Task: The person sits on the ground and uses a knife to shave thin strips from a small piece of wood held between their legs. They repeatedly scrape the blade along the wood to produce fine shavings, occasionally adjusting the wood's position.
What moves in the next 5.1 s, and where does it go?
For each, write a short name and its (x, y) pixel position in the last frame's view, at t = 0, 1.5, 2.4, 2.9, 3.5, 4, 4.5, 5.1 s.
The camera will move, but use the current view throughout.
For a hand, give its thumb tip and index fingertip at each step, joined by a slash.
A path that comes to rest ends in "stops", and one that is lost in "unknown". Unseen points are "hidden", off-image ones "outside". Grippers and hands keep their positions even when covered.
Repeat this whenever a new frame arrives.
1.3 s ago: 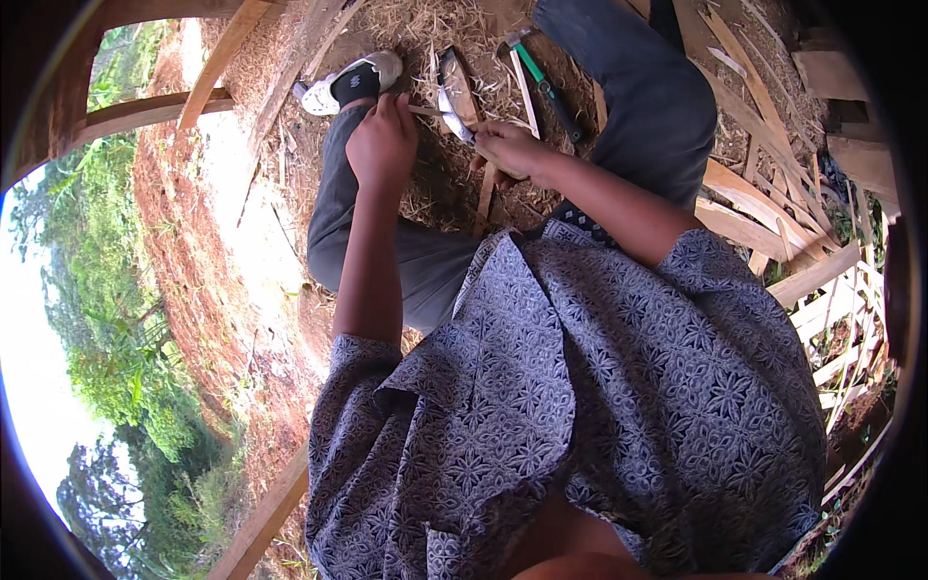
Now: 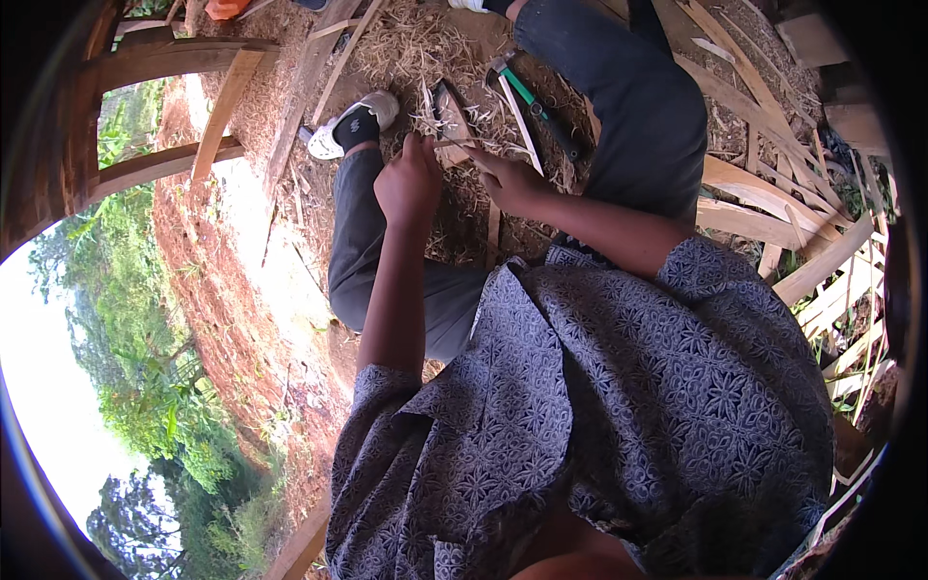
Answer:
knife with wooden handle: (467, 145) (472, 148) (469, 146) (467, 160) (477, 155) (465, 149) (490, 137) (500, 125)
small thin wooden stick: (444, 144) (449, 150) (446, 146) (447, 149) (446, 149) (444, 160) (467, 170) (476, 165)
left hand: (430, 141)/(419, 146) (441, 145)/(436, 159) (428, 148)/(421, 152) (430, 148)/(421, 152) (430, 148)/(425, 159) (432, 170)/(428, 183) (479, 196)/(470, 203) (536, 200)/(525, 195)
right hand: (489, 179)/(472, 147) (485, 168)/(469, 143) (480, 169)/(463, 142) (479, 175)/(460, 147) (487, 176)/(470, 150) (492, 167)/(467, 145) (504, 151)/(498, 136) (496, 129)/(514, 123)

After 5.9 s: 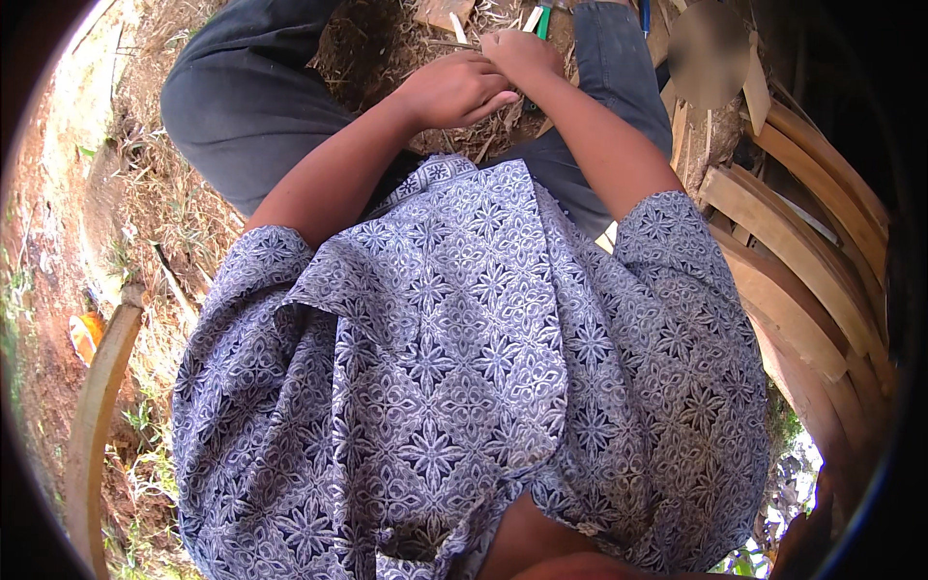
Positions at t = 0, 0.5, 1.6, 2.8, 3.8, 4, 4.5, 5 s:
knife with wooden handle: hidden hidden (484, 43) hidden hidden (481, 39) (508, 64) (484, 40)
small thin wooden stick: (460, 32) (479, 44) (478, 31) (480, 27) (485, 28) (483, 29) (488, 28) (458, 6)
left hand: (512, 98)/(497, 91) (538, 105)/(513, 96) (520, 86)/(508, 87) (533, 78)/(516, 82) (536, 90)/(521, 93) (531, 89)/(522, 90) (535, 75)/(515, 83) outside/(418, 23)
right hand: (495, 40)/(501, 45) (498, 22)/(511, 31) (483, 31)/(513, 71) (497, 30)/(498, 65) (514, 34)/(510, 51) (497, 37)/(499, 54) (520, 32)/(524, 48) (482, 51)/(481, 43)

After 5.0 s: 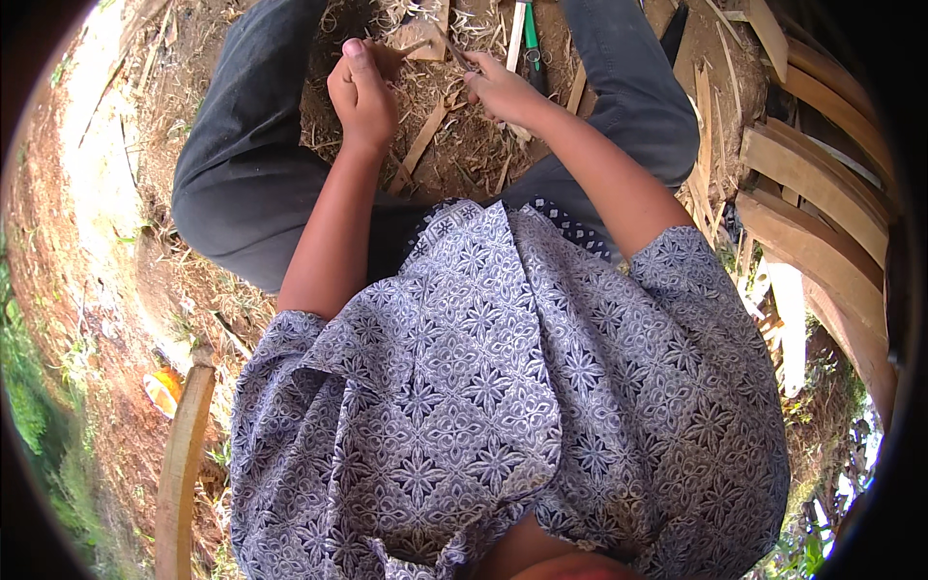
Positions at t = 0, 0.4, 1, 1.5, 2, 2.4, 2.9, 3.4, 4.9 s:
knife with wooden handle: (464, 62) (429, 74) (413, 86) (421, 80) (428, 74) (425, 63) (441, 68) (456, 72) (474, 107)
small thin wooden stick: (407, 51) (395, 66) (408, 82) (411, 80) (418, 73) (419, 71) (438, 77) (434, 71) (400, 83)
left hand: (349, 42)/(379, 77) (350, 69)/(380, 81) (401, 108)/(412, 121) (412, 106)/(427, 111) (423, 98)/(434, 108) (423, 89)/(437, 101) (445, 102)/(457, 112) (438, 94)/(448, 106) (367, 81)/(394, 84)
right hand: (464, 74)/(464, 65) (435, 91)/(429, 77) (419, 85)/(419, 80) (428, 83)/(429, 78) (432, 77)/(439, 70) (432, 62)/(439, 58) (495, 26)/(498, 24) (458, 72)/(469, 69) (469, 99)/(471, 81)

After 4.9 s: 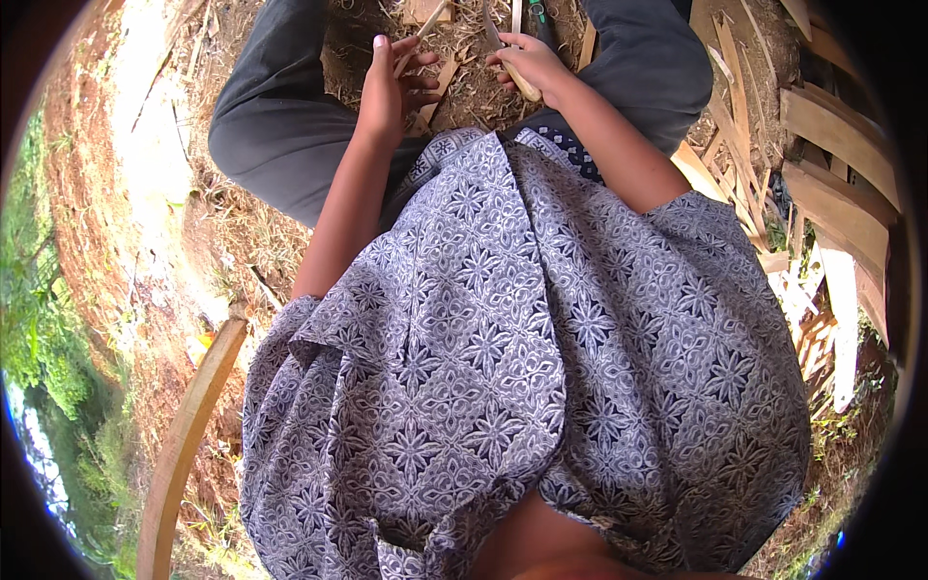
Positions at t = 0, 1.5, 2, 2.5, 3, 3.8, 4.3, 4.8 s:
knife with wooden handle: (505, 61) (412, 24) (381, 14) (386, 20) (408, 33) (409, 34) (393, 27) (384, 22)
small thin wooden stick: (419, 38) (383, 5) stops
left hand: (383, 38)/(415, 40) (346, 2)/(338, 4) (353, 4)/(347, 3) (350, 13)/(341, 15) (357, 15)/(347, 15) (359, 19)/(349, 21) (361, 12)/(351, 12) (350, 11)/(341, 11)
right hand: (498, 53)/(501, 36) (417, 41)/(412, 25) (404, 48)/(396, 18) (401, 53)/(392, 24) (413, 57)/(404, 28) (420, 67)/(409, 39) (420, 57)/(411, 29) (399, 51)/(396, 22)

